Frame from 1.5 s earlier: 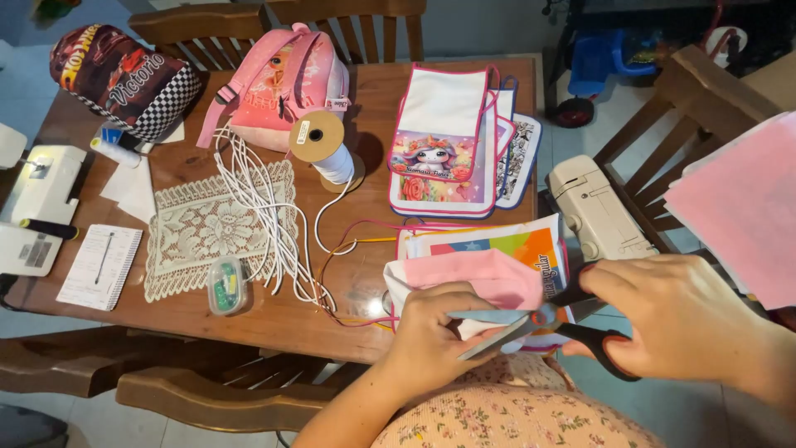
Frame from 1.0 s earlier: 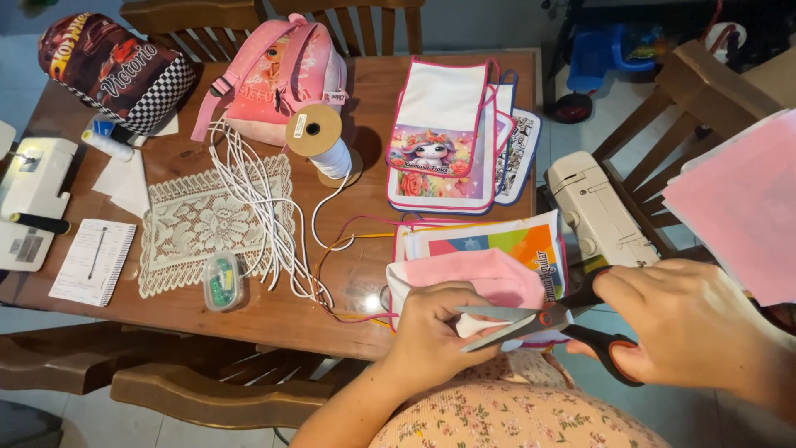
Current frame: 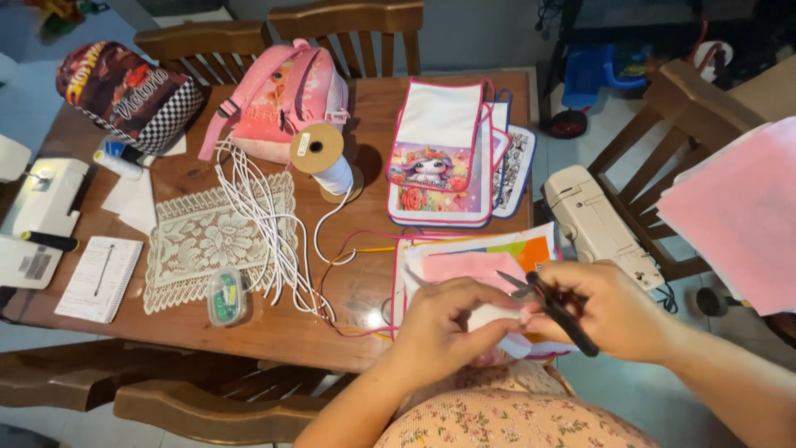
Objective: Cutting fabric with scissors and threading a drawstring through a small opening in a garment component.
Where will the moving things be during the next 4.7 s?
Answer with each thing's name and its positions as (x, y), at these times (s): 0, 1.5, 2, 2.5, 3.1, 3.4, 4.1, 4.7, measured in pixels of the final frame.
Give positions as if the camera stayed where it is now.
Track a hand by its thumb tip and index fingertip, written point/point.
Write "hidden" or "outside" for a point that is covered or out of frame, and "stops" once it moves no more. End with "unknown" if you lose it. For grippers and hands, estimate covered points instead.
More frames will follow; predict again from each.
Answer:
black-handled scissors: (542, 294) (645, 241) (539, 286) (538, 281) (541, 269) (533, 280) (531, 316) (519, 320)
pink and white fabric pouch: (475, 292) (497, 299) (463, 334) (461, 332) (475, 331) (476, 324) stops
left hand: (516, 324)/(510, 305) (472, 318)/(477, 289) (492, 298)/(483, 302) (486, 319)/(485, 299) (498, 323)/(495, 303) (492, 317)/(491, 310) (481, 331)/(489, 312) (472, 323)/(477, 314)
right hand: (520, 329)/(543, 316) (583, 290)/(596, 279) (496, 320)/(512, 287) (500, 312)/(510, 299) (507, 313)/(515, 307) (509, 323)/(524, 306) (555, 343)/(594, 308) (527, 348)/(585, 321)

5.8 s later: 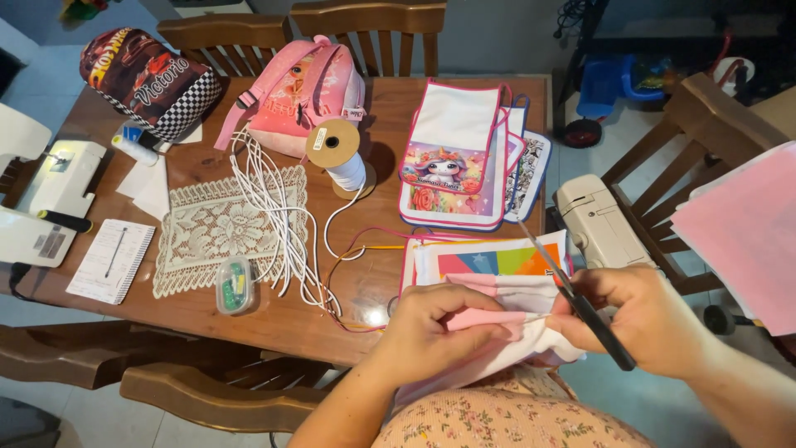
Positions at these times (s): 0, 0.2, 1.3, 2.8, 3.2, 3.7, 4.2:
black-handled scissors: (570, 290) (565, 290) (536, 323) (610, 263) (557, 326) (596, 320) (588, 326)
pink and white fabric pouch: (504, 326) (501, 326) (496, 310) (501, 325) (479, 307) (489, 321) (491, 322)
left hand: (502, 331)/(503, 314) (507, 330)/(510, 317) (499, 331)/(495, 316) (495, 340)/(488, 341) (496, 296)/(490, 323) (489, 301)/(493, 316) (492, 302)/(491, 327)
right hand: (549, 324)/(562, 324) (546, 329)/(562, 328) (542, 363)/(592, 330) (552, 310)/(563, 296) (502, 319)/(518, 301) (523, 315)/(541, 305) (520, 312)/(539, 304)

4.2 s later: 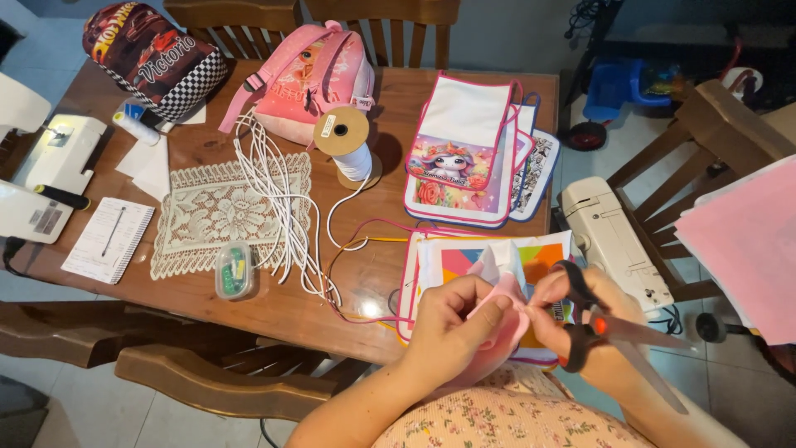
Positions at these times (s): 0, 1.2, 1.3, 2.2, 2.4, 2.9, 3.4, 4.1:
black-handled scissors: (599, 326) (608, 322) (625, 309) (549, 272) (583, 235) (573, 199) (547, 266) (534, 258)
pink and white fabric pouch: (500, 317) (497, 306) (493, 305) (484, 263) (488, 262) (507, 269) (470, 266) (471, 274)
left hand: (503, 297)/(501, 322) (493, 290)/(494, 313) (481, 284)/(482, 305) (469, 238)/(471, 237) (481, 249)/(484, 236) (486, 252)/(482, 255) (475, 251)/(487, 241) (475, 250)/(483, 250)
right hand: (530, 309)/(550, 302) (533, 326)/(546, 313) (549, 324)/(558, 307) (509, 298)/(523, 288) (520, 280)/(533, 250) (548, 235)/(563, 202) (543, 303)/(595, 304) (536, 290)/(605, 303)

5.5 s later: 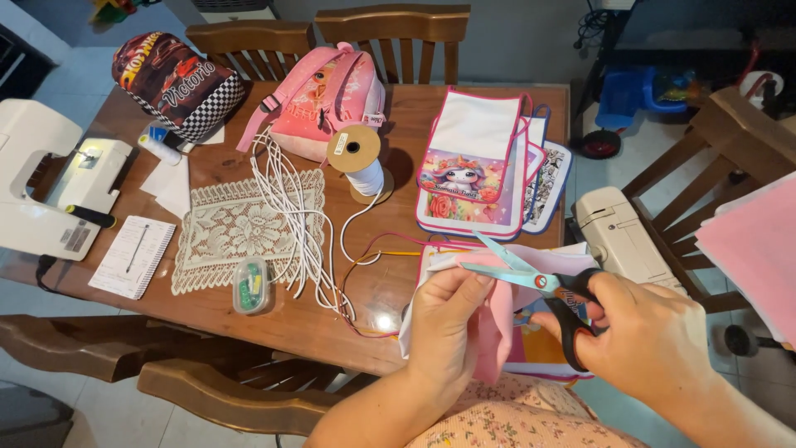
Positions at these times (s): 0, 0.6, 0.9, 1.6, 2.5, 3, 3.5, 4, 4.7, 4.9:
black-handled scissors: (542, 283) (659, 262) (674, 273) (500, 213) (469, 212) stops
pink and white fabric pouch: (493, 296) (502, 278) (486, 259) (464, 298) (446, 282) (450, 284) (467, 273) stops
white drawstring cord: hidden hidden hidden hidden hidden hidden (327, 254) (328, 257) (387, 251) (386, 251)
small metal threading pin: hidden hidden hidden hidden hidden (468, 325) (504, 325) (500, 321) (476, 276) (477, 279)
left hand: (489, 271)/(501, 295) (477, 268)/(478, 276) (479, 256)/(475, 271) (460, 307)/(467, 300) (418, 289)/(425, 283) (438, 323)/(441, 311) (342, 276)/(352, 274) (349, 297)/(354, 289) (461, 285)/(460, 270) (459, 281)/(460, 275)
right hand: (539, 312)/(605, 318) (614, 289)/(607, 331) (636, 298)/(640, 305) (525, 233)/(532, 220) (473, 275)/(468, 266) (476, 326)/(475, 323) (509, 333)/(509, 328) (506, 331)/(505, 326) (478, 290)/(479, 285) (476, 297)/(478, 291)

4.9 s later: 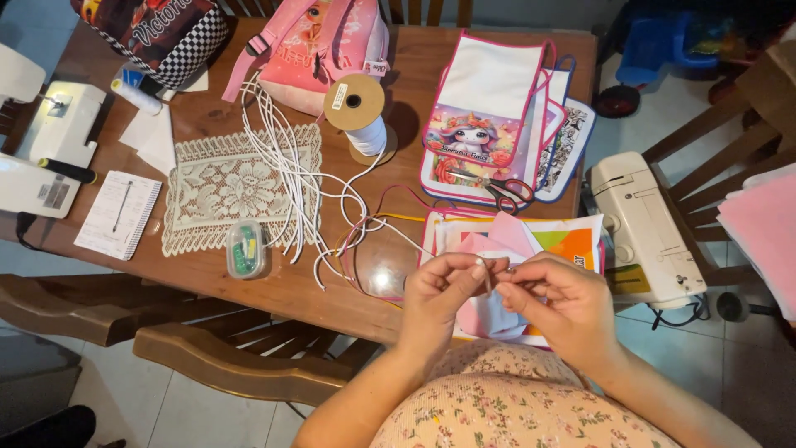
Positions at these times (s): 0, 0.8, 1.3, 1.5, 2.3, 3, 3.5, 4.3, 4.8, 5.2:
white drawstring cord: (400, 234) (408, 230) (404, 231) (405, 232) (407, 234) (405, 235) (406, 239) (409, 240) (524, 306) (613, 337)
small metal threading pin: (505, 270) (510, 276) (509, 275) (514, 272) (514, 277) (526, 291) (526, 281) (524, 282) (543, 292) (555, 299)
left hand: (484, 271)/(484, 263) (500, 281)/(500, 281) (499, 281)/(497, 281) (502, 278)/(499, 281) (503, 281)/(503, 275) (511, 290)/(510, 288) (516, 304)/(519, 289) (516, 305)/(526, 276) (512, 310)/(529, 300) (487, 322)/(469, 303)
right hand: (503, 291)/(505, 283) (511, 291)/(512, 289) (512, 290)/(514, 285) (516, 286)/(519, 280) (517, 288)/(520, 285) (523, 297)/(530, 289) (527, 312)/(532, 303) (522, 316)/(526, 280) (715, 297)/(715, 308) unknown

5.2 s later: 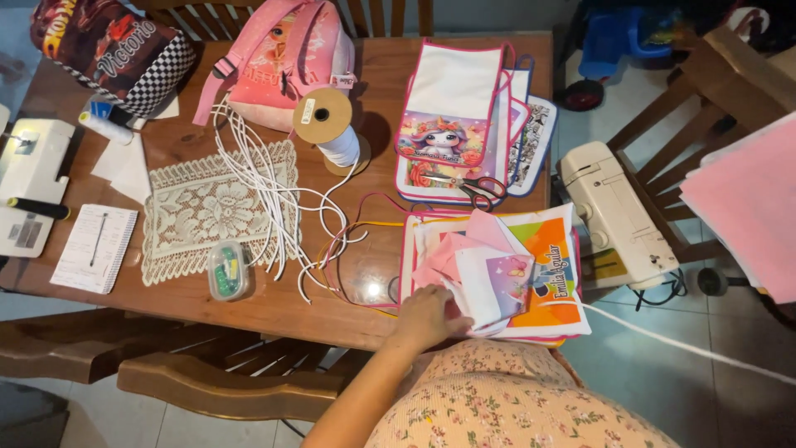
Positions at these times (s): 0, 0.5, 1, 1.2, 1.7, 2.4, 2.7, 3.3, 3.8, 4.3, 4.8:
pink and white fabric pouch: (479, 271) (492, 291) (492, 305) (497, 305) hidden hidden hidden hidden hidden hidden hidden
white drawstring cord: (582, 323) (695, 351) hidden hidden hidden hidden hidden hidden hidden hidden hidden
small metal threading pin: (527, 292) (542, 298) (529, 297) (530, 305) (548, 311) (585, 325) (553, 316) hidden hidden hidden hidden
left hand: (470, 322)/(451, 304) (489, 263)/(453, 263) (478, 267)/(446, 258) (473, 259)/(460, 265) (551, 311)/(551, 316) (535, 337)/(533, 327) (532, 322)/(532, 316) (523, 322)/(531, 317) (528, 325)/(518, 317) (522, 322)/(514, 324) (527, 328)/(514, 316)

